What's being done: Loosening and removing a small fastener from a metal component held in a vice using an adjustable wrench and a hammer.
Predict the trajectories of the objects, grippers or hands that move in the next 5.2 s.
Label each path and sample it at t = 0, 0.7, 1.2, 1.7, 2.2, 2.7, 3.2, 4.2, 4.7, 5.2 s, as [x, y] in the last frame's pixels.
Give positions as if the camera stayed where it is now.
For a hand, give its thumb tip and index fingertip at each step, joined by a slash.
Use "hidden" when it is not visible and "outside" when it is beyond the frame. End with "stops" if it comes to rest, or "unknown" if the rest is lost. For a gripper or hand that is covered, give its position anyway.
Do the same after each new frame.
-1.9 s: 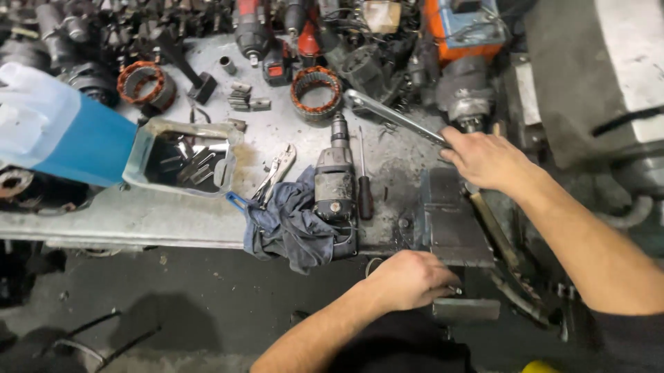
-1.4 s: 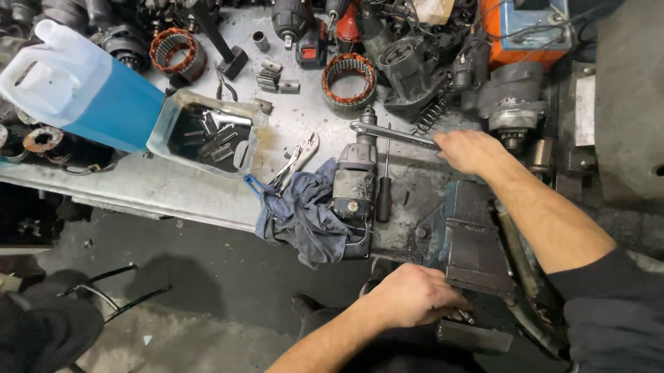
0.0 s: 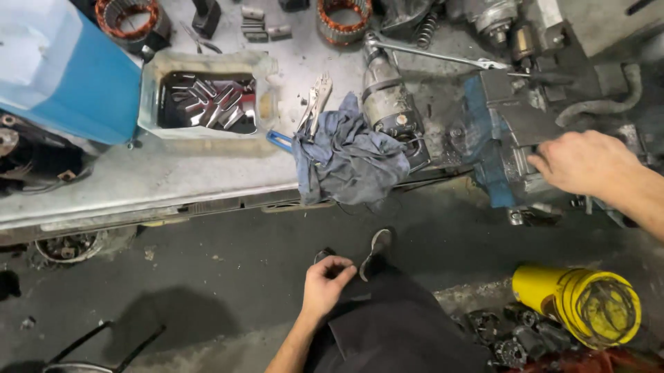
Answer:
wooden-handled ball-peen hammer: [518, 111] [518, 111] [518, 111] [518, 111] [518, 111] [518, 111] [518, 111] [501, 109] [582, 170] [589, 186]
left hand: [353, 268]/[350, 266] [420, 227]/[415, 222] [550, 157]/[543, 141] [542, 161]/[546, 146] [530, 169]/[522, 142] [518, 166]/[523, 151] [495, 166]/[488, 152] [493, 169]/[487, 162] [537, 168]/[528, 145] [536, 167]/[531, 157]
right hand: [533, 162]/[556, 163] [530, 166]/[528, 146] [517, 174]/[505, 154] [515, 175]/[510, 159] [544, 143]/[537, 127] [525, 137]/[531, 120] [535, 134]/[540, 121] [501, 134]/[517, 129] [591, 203]/[576, 203] [604, 216]/[599, 216]

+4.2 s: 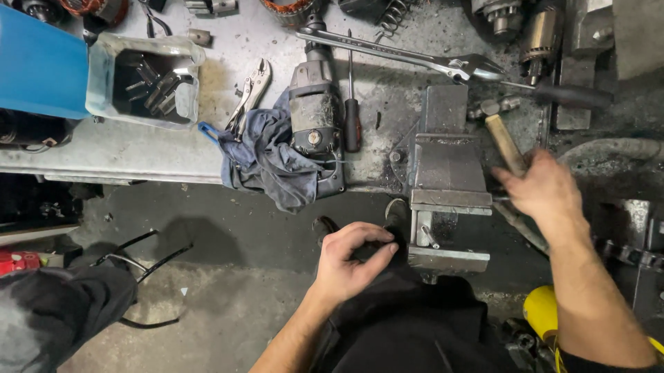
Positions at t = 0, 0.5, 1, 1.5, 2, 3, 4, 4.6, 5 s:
wooden-handled ball-peen hammer: [505, 143] [540, 280] [501, 322] [499, 326] outside [587, 351] [485, 324] [513, 296] [568, 366]
left hand: [391, 247]/[386, 237] [433, 267]/[428, 237] [435, 266]/[437, 249] [436, 261]/[435, 244] [440, 258]/[440, 241] [306, 277]/[306, 269] [307, 285]/[309, 279] [302, 288]/[303, 282] [344, 292]/[343, 272]
right hand: [498, 176]/[531, 170] [547, 316]/[538, 304] [526, 348]/[535, 341] [520, 348]/[538, 348] outside [565, 346]/[589, 349] [509, 321]/[544, 331] [513, 306]/[559, 323] [552, 350]/[573, 358]

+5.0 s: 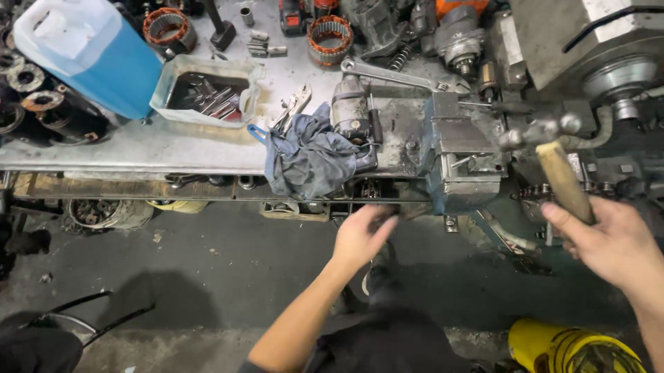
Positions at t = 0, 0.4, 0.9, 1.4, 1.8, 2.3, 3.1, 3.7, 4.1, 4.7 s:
wooden-handled ball-peen hammer: [561, 176] [573, 230] [534, 206] [575, 178] [599, 173] [514, 199] [529, 194] [527, 188] [519, 187] [556, 172]
left hand: [393, 225]/[388, 214] [474, 175]/[469, 164] [471, 178]/[465, 166] [472, 179]/[468, 169] [474, 180]/[468, 170] [472, 179]/[465, 169] [472, 177]/[464, 167] [473, 175]/[466, 166] stops
right hand: [547, 211]/[558, 224] [562, 261]/[575, 276] [534, 233]/[552, 250] [550, 211]/[562, 214] [560, 198]/[572, 210] [519, 224]/[531, 237] [533, 225]/[550, 234] [527, 213]/[540, 211] [519, 213]/[540, 220] [534, 205]/[544, 212]

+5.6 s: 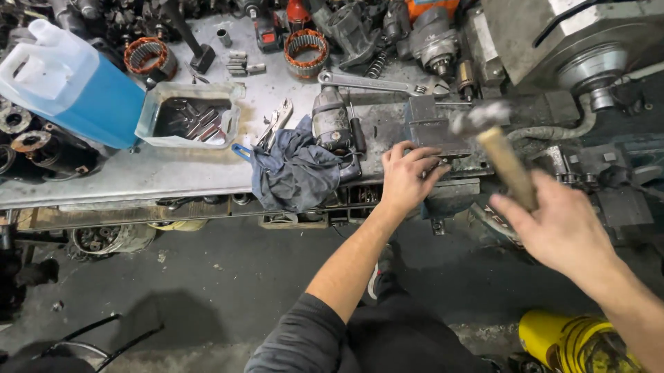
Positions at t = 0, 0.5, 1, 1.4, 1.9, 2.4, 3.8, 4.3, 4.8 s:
large silver adjustable wrench: [382, 85] [382, 85] [382, 85] [382, 85] [382, 85] [382, 85] [382, 85] [374, 93] [419, 55]
wooden-handled ball-peen hammer: [503, 162] [496, 164] [493, 180] [508, 145] [483, 176] [524, 155] [484, 143] [464, 157] [464, 157]
left hand: [445, 170]/[437, 163] [445, 171]/[439, 163] [444, 172]/[440, 166] [446, 171]/[441, 163] [446, 172]/[440, 164] [446, 172]/[440, 165] [390, 103]/[388, 85] [371, 99]/[368, 93] [397, 117]/[387, 103]
right hand: [492, 202]/[519, 204] [495, 206]/[523, 203] [496, 225]/[518, 223] [507, 200]/[526, 195] [498, 219]/[512, 208] [517, 208]/[531, 203] [472, 203]/[484, 180] unknown

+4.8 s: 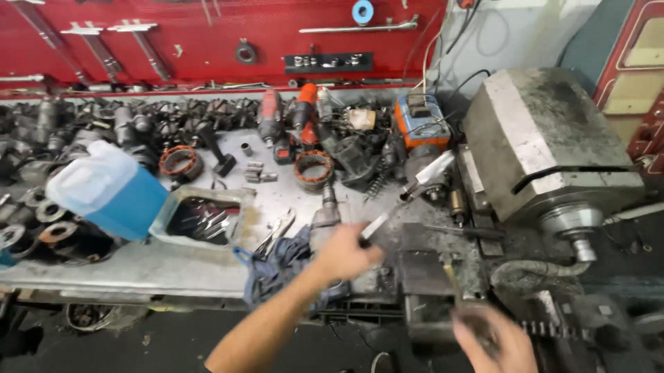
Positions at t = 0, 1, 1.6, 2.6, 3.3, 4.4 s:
large silver adjustable wrench: [399, 201] outside outside outside [488, 359] [506, 359]
left hand: [378, 254]/[371, 236] outside/[441, 371] [444, 364]/[448, 358] [441, 332]/[437, 315] [444, 326]/[441, 313] [444, 328]/[435, 307]
right hand: [460, 324]/[461, 312] outside outside [468, 352]/[457, 346] [463, 337]/[465, 341] [473, 338]/[470, 338]

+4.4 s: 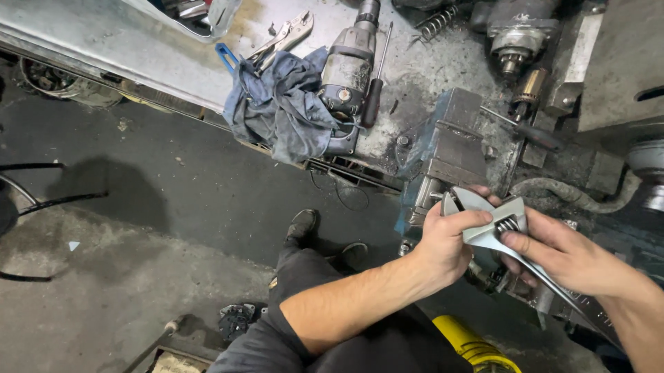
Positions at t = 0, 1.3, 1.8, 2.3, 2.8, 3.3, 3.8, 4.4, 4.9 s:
large silver adjustable wrench: [534, 266] [536, 257] [536, 264] [531, 259] [535, 264] [539, 268] [529, 278] [476, 300] [422, 293]
left hand: [487, 217]/[485, 193] [490, 216]/[481, 195] [478, 201]/[474, 194] [485, 204]/[479, 189] [487, 213]/[478, 195] [503, 248]/[503, 199] [558, 257]/[522, 268] [521, 283]/[492, 287] [460, 294]/[432, 277]
right hand: [504, 234]/[498, 232] [502, 211]/[497, 226] [537, 244]/[535, 256] [499, 217]/[489, 228] [538, 275]/[540, 272] [586, 305]/[578, 310] [568, 311]/[568, 322] [491, 366]/[484, 353] unknown

